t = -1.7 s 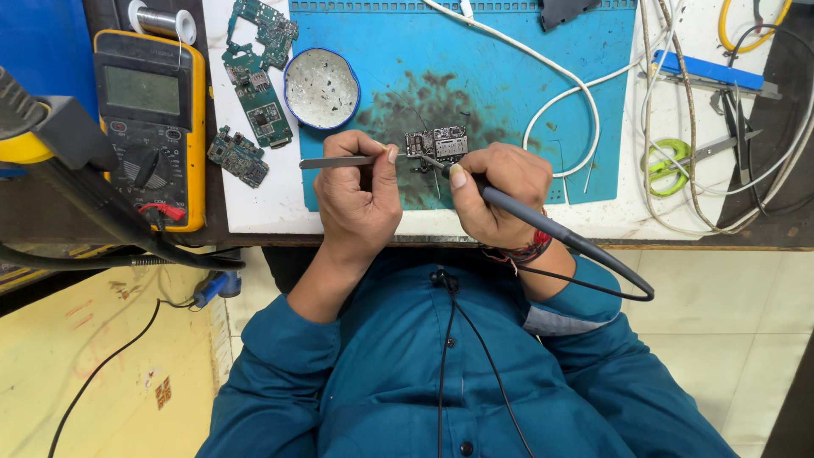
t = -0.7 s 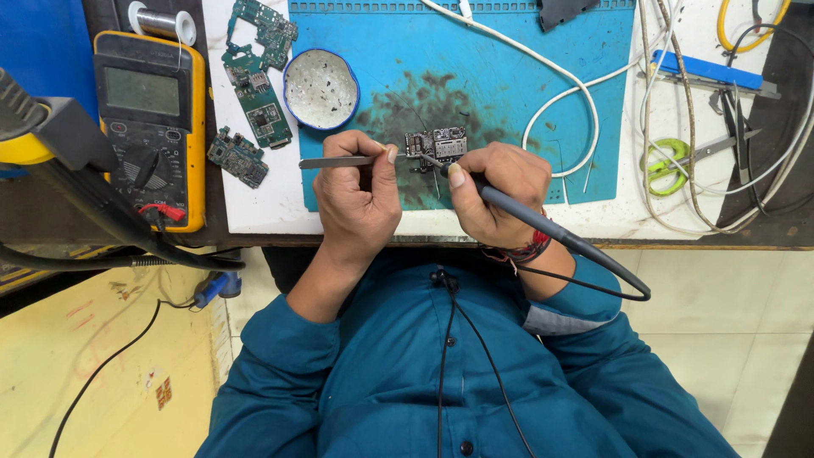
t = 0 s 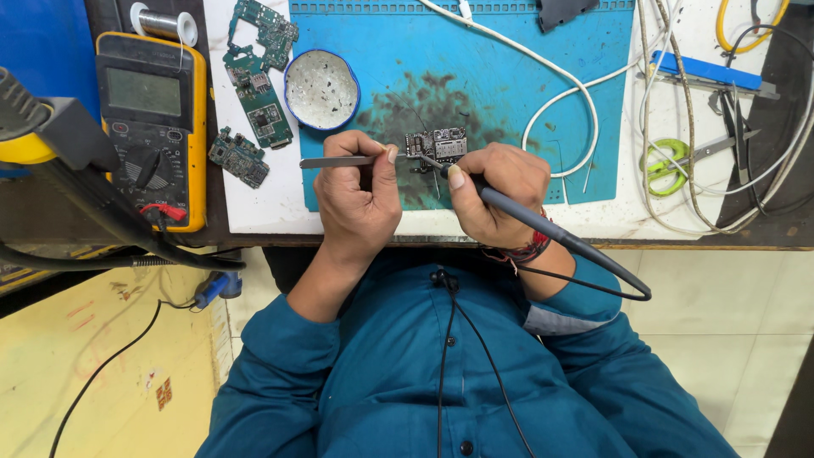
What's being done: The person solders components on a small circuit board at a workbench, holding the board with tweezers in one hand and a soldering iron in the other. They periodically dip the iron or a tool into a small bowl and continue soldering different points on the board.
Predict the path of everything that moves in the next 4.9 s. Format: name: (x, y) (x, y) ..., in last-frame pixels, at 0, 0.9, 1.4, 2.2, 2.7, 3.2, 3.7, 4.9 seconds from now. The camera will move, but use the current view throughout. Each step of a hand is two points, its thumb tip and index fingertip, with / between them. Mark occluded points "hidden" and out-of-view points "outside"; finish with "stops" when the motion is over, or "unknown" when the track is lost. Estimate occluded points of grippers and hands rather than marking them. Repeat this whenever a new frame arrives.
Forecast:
metal tweezers: (356, 160) (357, 160) (354, 160) (344, 206) (343, 147) (350, 149) (362, 150) (362, 150)
grey soldering iron: (521, 211) (521, 212) (513, 205) (456, 169) (464, 178) (524, 202) stops
left hand: (393, 148)/(375, 148) (394, 148)/(376, 148) (391, 148)/(374, 148) (367, 185)/(358, 164) (376, 131)/(360, 117) (389, 140)/(373, 133) (398, 141)/(380, 136) (398, 141)/(380, 137)
right hand: (454, 166)/(463, 173) (455, 165)/(462, 172) (456, 157)/(461, 152) (416, 167)/(440, 108) (428, 155)/(456, 116) (461, 157)/(468, 155) (457, 162)/(464, 164) (460, 161)/(467, 166)

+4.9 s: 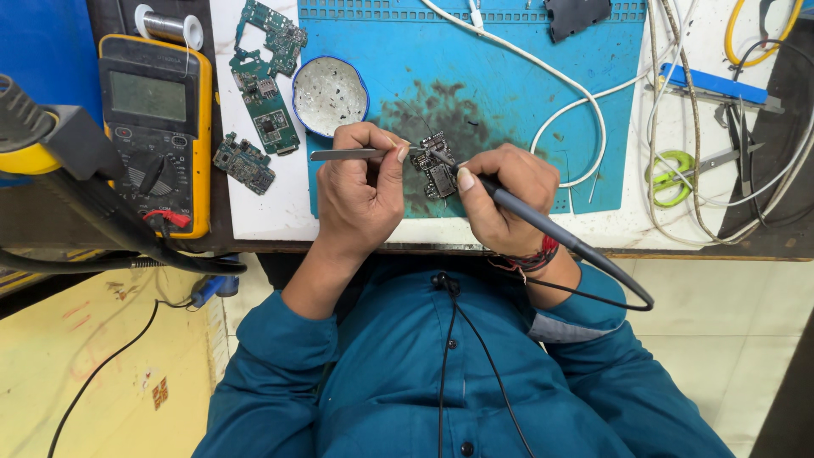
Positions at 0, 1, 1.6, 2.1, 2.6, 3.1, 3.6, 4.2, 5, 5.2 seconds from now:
metal tweezers: (366, 154) (363, 152) (362, 154) (363, 153) (364, 153) (371, 146) (370, 143) (355, 152) stops
grey soldering iron: (525, 212) (523, 209) (522, 209) (522, 211) (522, 210) (531, 202) (473, 182) (460, 173) (465, 175) (459, 171)
left hand: (403, 146)/(385, 141) (401, 144)/(383, 141) (400, 145)/(382, 142) (401, 145)/(383, 140) (401, 144)/(383, 141) (405, 139)/(389, 136) (406, 135)/(390, 134) (395, 144)/(375, 136) (393, 146)/(371, 134) (389, 145)/(367, 132)
right hand: (465, 168)/(471, 172) (463, 162)/(468, 168) (461, 163)/(467, 170) (462, 165)/(468, 172) (465, 164)/(468, 168) (466, 156)/(469, 160) (453, 172)/(448, 126) (420, 180)/(444, 116) (424, 191)/(450, 120) (418, 179)/(445, 114)

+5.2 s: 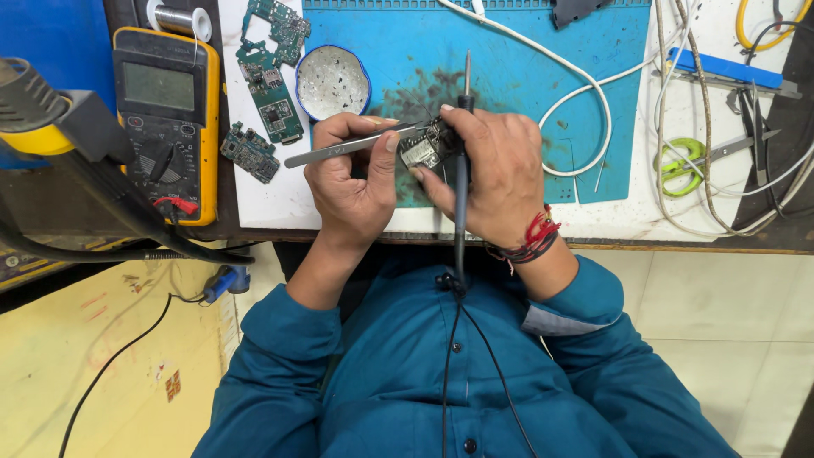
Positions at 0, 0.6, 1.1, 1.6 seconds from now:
metal tweezers: (352, 145) (379, 148) stops
grey soldering iron: (462, 163) (557, 180) (556, 205) (549, 199)
left hand: (392, 137)/(370, 125) (416, 140)/(405, 133) stops
right hand: (421, 172)/(447, 105) (495, 146)/(500, 130) (496, 161)/(500, 152) (485, 160)/(492, 153)

